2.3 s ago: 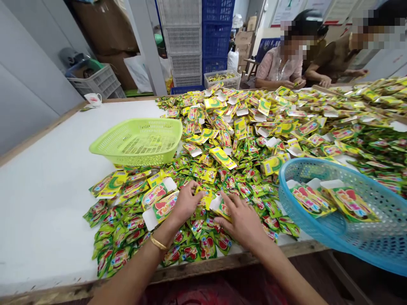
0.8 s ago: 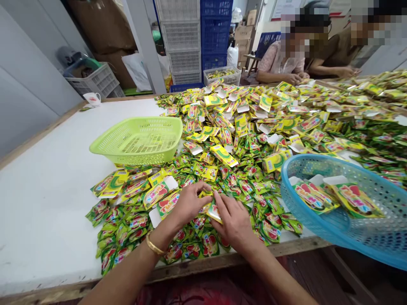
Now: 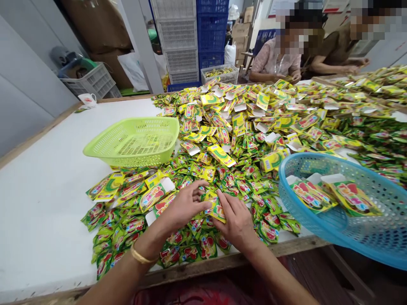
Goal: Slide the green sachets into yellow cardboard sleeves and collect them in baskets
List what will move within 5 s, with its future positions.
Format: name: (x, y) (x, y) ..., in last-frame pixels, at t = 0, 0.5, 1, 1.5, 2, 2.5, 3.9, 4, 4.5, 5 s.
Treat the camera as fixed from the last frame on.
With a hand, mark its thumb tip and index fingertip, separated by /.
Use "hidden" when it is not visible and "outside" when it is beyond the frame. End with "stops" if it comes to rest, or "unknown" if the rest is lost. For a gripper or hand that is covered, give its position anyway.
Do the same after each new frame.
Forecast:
yellow cardboard sleeve: (218, 208) (216, 211) (216, 211) (220, 214) (220, 215) (222, 212) (320, 189) stops
yellow cardboard sleeve: (221, 156) (221, 156) (221, 156) (221, 156) (221, 156) (221, 156) (217, 153) (216, 154) (230, 177) (224, 188)
left hand: (211, 204)/(212, 188) (213, 204)/(215, 203) (207, 207)/(212, 209) (215, 213)/(219, 215) (216, 210)/(214, 220) (214, 209)/(219, 213) (204, 208)/(202, 209) (198, 210)/(202, 209) (198, 217)/(200, 215) (196, 190)/(193, 185)
right hand: (212, 215)/(217, 190) (212, 217)/(218, 193) (211, 218)/(219, 193) (215, 220)/(223, 195) (216, 218)/(221, 193) (218, 216)/(222, 193) (216, 161)/(221, 155) (216, 163)/(220, 158) (229, 186)/(235, 168) (224, 214)/(218, 198)

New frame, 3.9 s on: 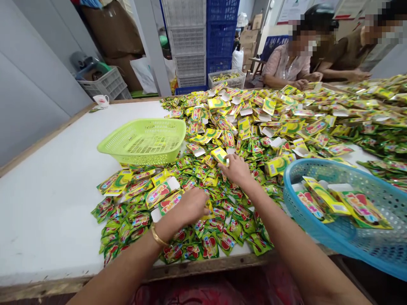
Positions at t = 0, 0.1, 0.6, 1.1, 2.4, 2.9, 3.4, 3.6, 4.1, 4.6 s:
yellow cardboard sleeve: (221, 157) (220, 158) (234, 180) (227, 191) (218, 206) (223, 211) (219, 211) (220, 212) (218, 213) (224, 210)
small yellow-green sachet: hidden hidden hidden (196, 193) (197, 195) (213, 202) (212, 202) (215, 203) (215, 201) (215, 199)
left hand: (207, 210)/(205, 211) (202, 211)/(206, 211) (201, 218)/(203, 216) (201, 191)/(197, 187) (206, 190)/(202, 190) (215, 202)/(215, 200) (212, 202)/(216, 201) (216, 205)/(221, 205) (220, 203)/(218, 212) (220, 200)/(215, 205)
right hand: (220, 164)/(225, 159) (220, 166)/(225, 162) (233, 189)/(240, 172) (227, 216)/(221, 200) (220, 214)/(219, 192) (221, 214)/(223, 202) (215, 211)/(221, 199) (215, 210)/(220, 199) (213, 212)/(218, 196) (221, 216)/(230, 201)

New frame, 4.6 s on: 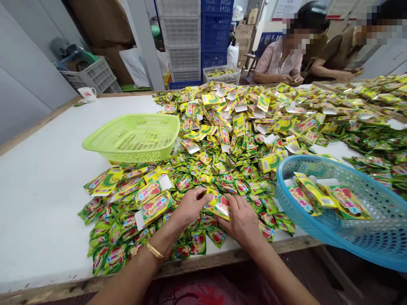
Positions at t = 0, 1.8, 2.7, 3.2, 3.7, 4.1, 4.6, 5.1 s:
yellow cardboard sleeve: (219, 206) (341, 220) stops
yellow cardboard sleeve: (155, 209) (159, 205) (191, 205) (223, 202) (222, 202) (218, 201) (211, 205) (216, 203)
yellow cardboard sleeve: (153, 191) (153, 191) (166, 171) (172, 163) (177, 170) stops
small yellow-green sachet: hidden hidden hidden hidden hidden (189, 177) (204, 187) (207, 189)
left hand: (215, 196)/(210, 201) (153, 221)/(163, 185) (188, 170)/(188, 170) (198, 166)/(197, 166) (206, 183)/(205, 174) (200, 177)/(196, 173) (205, 183)/(206, 178) (209, 188)/(207, 189)
right hand: (216, 212)/(225, 197) (247, 204)/(249, 183) (197, 217)/(193, 200) (224, 211)/(223, 191) (224, 210)/(225, 190) (220, 212)/(219, 190) (209, 210)/(210, 190) (211, 207)/(218, 186)

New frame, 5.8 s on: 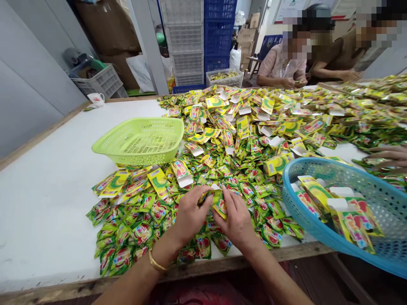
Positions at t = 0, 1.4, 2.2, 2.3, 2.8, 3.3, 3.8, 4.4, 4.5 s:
yellow cardboard sleeve: (219, 203) (214, 212) (325, 187) (348, 181) (359, 202) stops
yellow cardboard sleeve: (182, 173) (182, 173) (181, 173) (180, 173) (221, 216) (217, 210) (214, 207) (210, 206) (210, 207)
small yellow-green sachet: hidden hidden hidden hidden hidden (200, 152) (202, 169) (205, 197) (204, 196)
left hand: (210, 195)/(214, 190) (216, 203)/(210, 218) (183, 178)/(180, 166) (175, 178)/(176, 165) (205, 178)/(211, 180) (205, 160)/(203, 163) (188, 186)/(191, 188) (204, 197)/(203, 195) (205, 199)/(204, 188)
right hand: (213, 209)/(222, 186) (210, 216)/(214, 192) unknown

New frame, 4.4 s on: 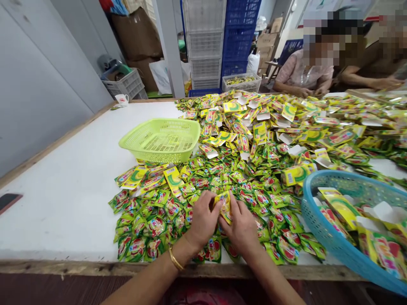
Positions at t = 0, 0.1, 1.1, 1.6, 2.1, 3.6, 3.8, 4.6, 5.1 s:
yellow cardboard sleeve: (226, 210) (226, 211) (224, 214) (223, 214) (223, 216) (218, 220) (223, 220) (224, 212) hidden
left hand: (219, 200)/(218, 198) (219, 202)/(218, 191) (218, 202)/(221, 197) (221, 204)/(225, 206) (219, 203)/(216, 216) (215, 208)/(217, 213) (220, 211)/(222, 214) (216, 189)/(221, 202) (174, 180)/(161, 168)
right hand: (219, 214)/(229, 191) (219, 215)/(229, 193) (216, 218)/(226, 195) (216, 220)/(227, 196) (216, 221)/(224, 197) (213, 224)/(219, 202) (216, 224)/(223, 200) (224, 217)/(232, 196) (290, 199)/(310, 174)

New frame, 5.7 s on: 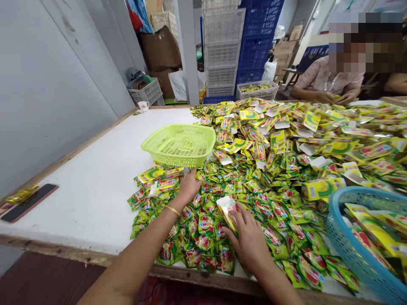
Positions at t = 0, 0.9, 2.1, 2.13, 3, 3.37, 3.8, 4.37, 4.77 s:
yellow cardboard sleeve: (229, 212) (235, 217) (232, 221) (231, 221) (230, 227) (232, 224) (237, 220) (379, 219) (379, 219)
small yellow-green sachet: hidden (215, 197) (222, 208) (222, 208) (222, 216) hidden hidden hidden hidden
left hand: (201, 179)/(197, 169) (216, 204)/(217, 194) (227, 211)/(223, 213) (226, 210)/(224, 213) (226, 216)/(230, 218) (228, 215)/(234, 217) (240, 219)/(240, 198) (194, 187)/(197, 185) (210, 181)/(212, 184)
right hand: (226, 225)/(229, 212) (237, 225)/(236, 207) (229, 227)/(231, 206) (229, 228)/(230, 206) (227, 232)/(230, 207) (226, 229)/(233, 205) (233, 226)/(240, 204) (286, 222)/(294, 200) (247, 215)/(246, 202)

